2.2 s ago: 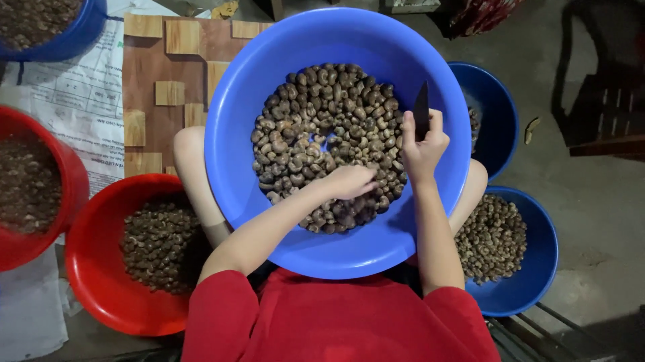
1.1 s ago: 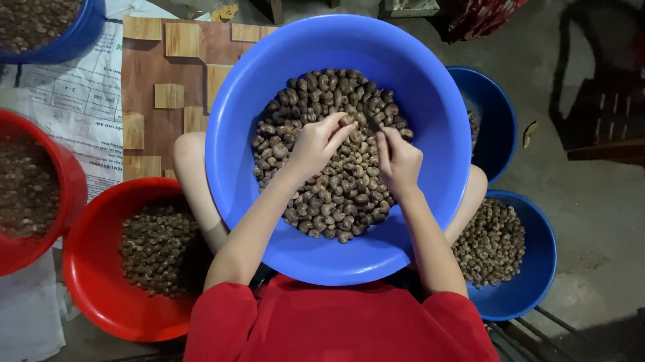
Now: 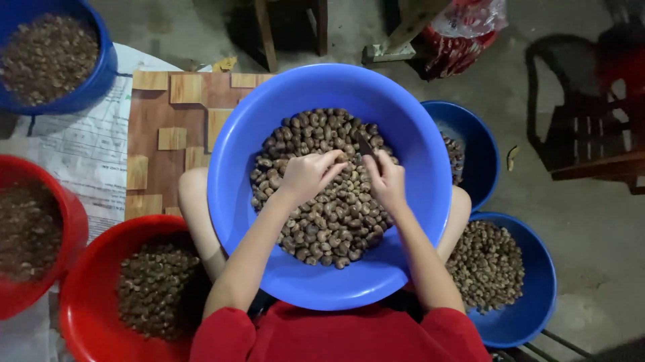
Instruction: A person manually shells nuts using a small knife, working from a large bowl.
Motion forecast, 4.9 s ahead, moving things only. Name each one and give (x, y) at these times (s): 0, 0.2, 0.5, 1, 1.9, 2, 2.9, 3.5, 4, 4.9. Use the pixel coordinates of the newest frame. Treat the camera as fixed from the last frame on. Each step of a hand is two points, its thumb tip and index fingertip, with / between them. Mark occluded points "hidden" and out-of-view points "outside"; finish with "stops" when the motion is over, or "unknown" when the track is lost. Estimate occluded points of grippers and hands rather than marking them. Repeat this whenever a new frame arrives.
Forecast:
small dark knife: (367, 150) (365, 151) (369, 152) (359, 160) (359, 150) (366, 148) (357, 156) (355, 157) (372, 148) (458, 105)
brown cashew nut: (342, 157) (349, 166) (347, 165) (334, 145) (347, 163) (348, 161) (339, 153) (337, 153) (357, 161) hidden
left hand: (341, 165)/(339, 154) (346, 172)/(348, 161) (344, 170)/(347, 169) (330, 151)/(336, 153) (351, 176)/(345, 160) (351, 171)/(344, 162) (335, 160)/(336, 160) (333, 159)/(337, 159) (355, 170)/(356, 167) (355, 166)/(358, 149)
right hand: (362, 157)/(366, 166) (355, 157)/(358, 172) (355, 161)/(355, 165) (361, 161)/(360, 161) (352, 159)/(348, 163) (355, 159)/(350, 155) (361, 158)/(366, 163) (357, 163)/(363, 169) (359, 165)/(360, 161) (451, 108)/(451, 112)

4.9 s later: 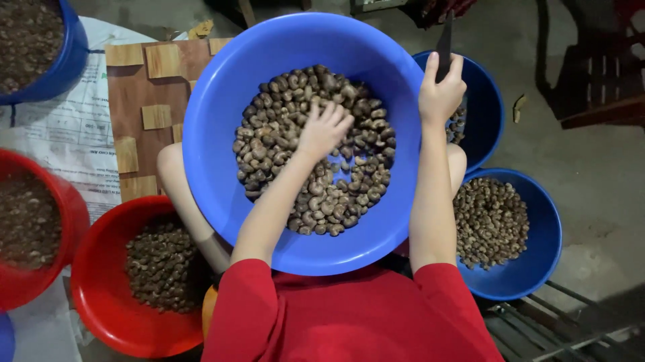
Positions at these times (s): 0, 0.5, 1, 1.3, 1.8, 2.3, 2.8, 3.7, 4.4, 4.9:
small dark knife: (443, 50) (409, 58) (326, 98) (334, 100) (334, 93) (339, 94) (327, 108) (332, 95) (338, 91) (485, 56)
brown cashew nut: hidden (307, 91) (303, 89) (299, 86) (304, 90) (323, 109) (303, 95) (309, 98) (322, 107) hidden
left hand: (344, 132)/(346, 113) (313, 96)/(312, 89) (301, 96)/(309, 87) (295, 92)/(308, 97) (302, 100)/(306, 93) (317, 118)/(319, 108) (298, 101)/(296, 91) (308, 106)/(313, 96) (317, 115)/(316, 107) (314, 193)/(314, 184)
right hand: (435, 55)/(438, 59) (400, 65)/(401, 66) (336, 108)/(337, 104) (340, 106)/(339, 102) (337, 102)/(342, 102) (325, 110)/(330, 115) (329, 113)/(340, 121) (337, 100)/(346, 106) (331, 99)/(332, 102) (461, 51)/(489, 41)

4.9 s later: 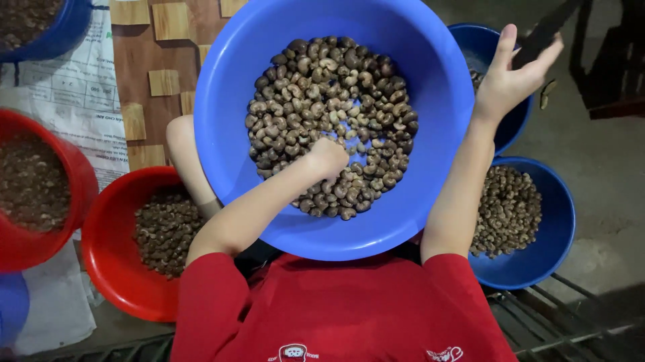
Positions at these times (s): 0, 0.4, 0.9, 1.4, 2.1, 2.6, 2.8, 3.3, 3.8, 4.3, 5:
small dark knife: (540, 36) (429, 44) (379, 66) (375, 82) (368, 88) (366, 82) (374, 81) (372, 80) (379, 71) (368, 76) (481, 55)
brown cashew nut: hidden (359, 106) (345, 77) (334, 80) (350, 99) (337, 77) (333, 76) (341, 91) (341, 84) (329, 82) hidden
left hand: (327, 174)/(327, 165) (357, 113)/(351, 108) (340, 92)/(351, 82) (332, 88)/(337, 82) (346, 109)/(339, 90) (333, 87)/(333, 69) (327, 85)/(327, 70) (335, 97)/(335, 83) (343, 97)/(345, 85) (328, 92)/(333, 96) (348, 100)/(357, 106)
right hand: (513, 28)/(547, 18) (414, 58)/(421, 60) (371, 84)/(366, 79) (377, 85)/(382, 95) (344, 105)/(360, 96) (370, 91)/(363, 92) (375, 87)/(378, 89) (376, 87)/(374, 98) (378, 88)/(366, 88) (378, 82)/(379, 88) (451, 58)/(454, 55)

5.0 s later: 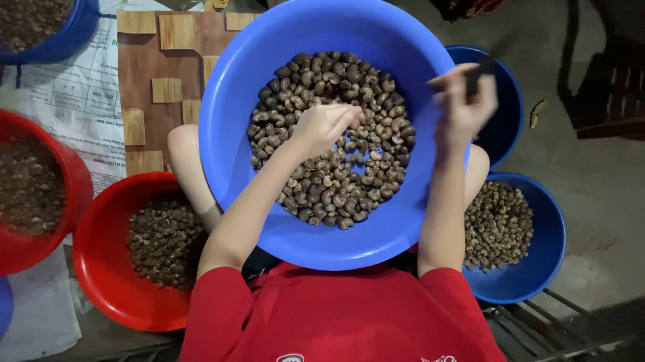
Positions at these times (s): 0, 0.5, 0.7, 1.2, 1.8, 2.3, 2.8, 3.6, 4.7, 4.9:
small dark knife: (481, 72) (487, 59) (443, 59) (385, 89) (362, 100) (367, 105) (368, 102) (376, 95) (378, 91) (374, 95)
brown cashew nut: hidden hidden hidden (369, 105) (339, 89) (337, 94) (340, 95) (353, 94) (348, 100) (343, 94)
left hand: (353, 111)/(361, 118) (358, 149)/(360, 146) (356, 148)/(358, 141) (360, 113)/(371, 113) (340, 98)/(338, 99) (338, 99)/(340, 109) (339, 103)/(333, 110) (347, 102)/(355, 105) (353, 108)/(356, 98) (345, 104)/(348, 101)
right hand: (453, 74)/(455, 72) (460, 60)/(479, 55) (426, 66)/(433, 64) (366, 107)/(366, 101) (372, 108)/(375, 107) (374, 109)/(373, 111) (376, 110)/(380, 109) (381, 102)/(377, 101) (365, 107)/(363, 105) (378, 104)/(372, 105)

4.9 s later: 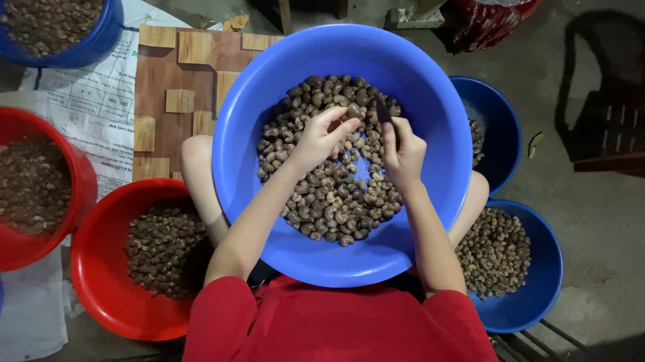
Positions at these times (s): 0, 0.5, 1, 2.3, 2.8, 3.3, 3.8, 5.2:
small dark knife: (384, 115) (378, 132) (445, 110) (388, 118) (379, 131) (390, 115) (384, 123) (373, 133)
brown cashew nut: hidden hidden hidden (369, 132) (352, 110) (369, 140) (346, 116) (357, 128)
left hand: (355, 122)/(358, 119) (355, 124)/(353, 126) (351, 132)/(348, 121) (362, 133)/(372, 141) (347, 118)/(355, 110) (368, 148)/(364, 132) (345, 125)/(344, 113) (363, 135)/(358, 131)
right hand: (387, 124)/(381, 124) (380, 129)/(384, 139) (428, 108)/(424, 108) (379, 130)/(377, 131) (377, 129)/(383, 134) (379, 131)/(380, 135) (383, 128)/(395, 142) (380, 140)/(382, 141)

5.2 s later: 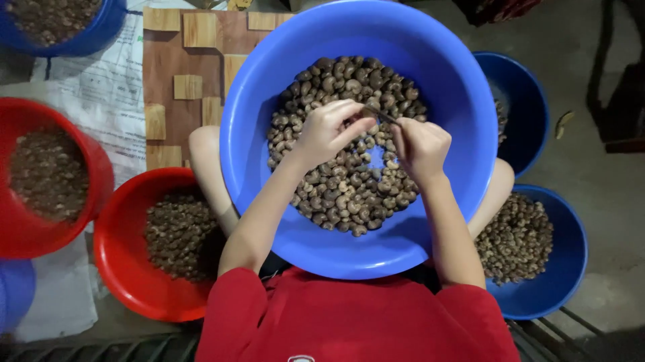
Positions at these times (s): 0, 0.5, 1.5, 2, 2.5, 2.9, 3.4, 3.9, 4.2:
small dark knife: (384, 117) (459, 96) (404, 103) (392, 106) (391, 123) (394, 110) (378, 114) (391, 110) (397, 107)
brown cashew nut: hidden hidden (387, 118) (374, 106) (367, 105) (376, 121) (358, 98) (360, 102) (377, 127)
left hand: (372, 120)/(368, 116) (380, 127)/(372, 115) (380, 124)/(392, 105) (368, 112)/(375, 110) (364, 110)/(366, 104) (373, 126)/(376, 113) (359, 106)/(359, 87) (356, 108)/(359, 93) (376, 130)/(382, 116)
right hand: (392, 124)/(394, 125) (436, 97)/(435, 102) (386, 118)/(389, 123) (392, 116)/(391, 120) (392, 120)/(396, 126) (373, 123)/(382, 128) (387, 124)/(391, 130) (395, 119)/(405, 127) (390, 122)/(382, 124)

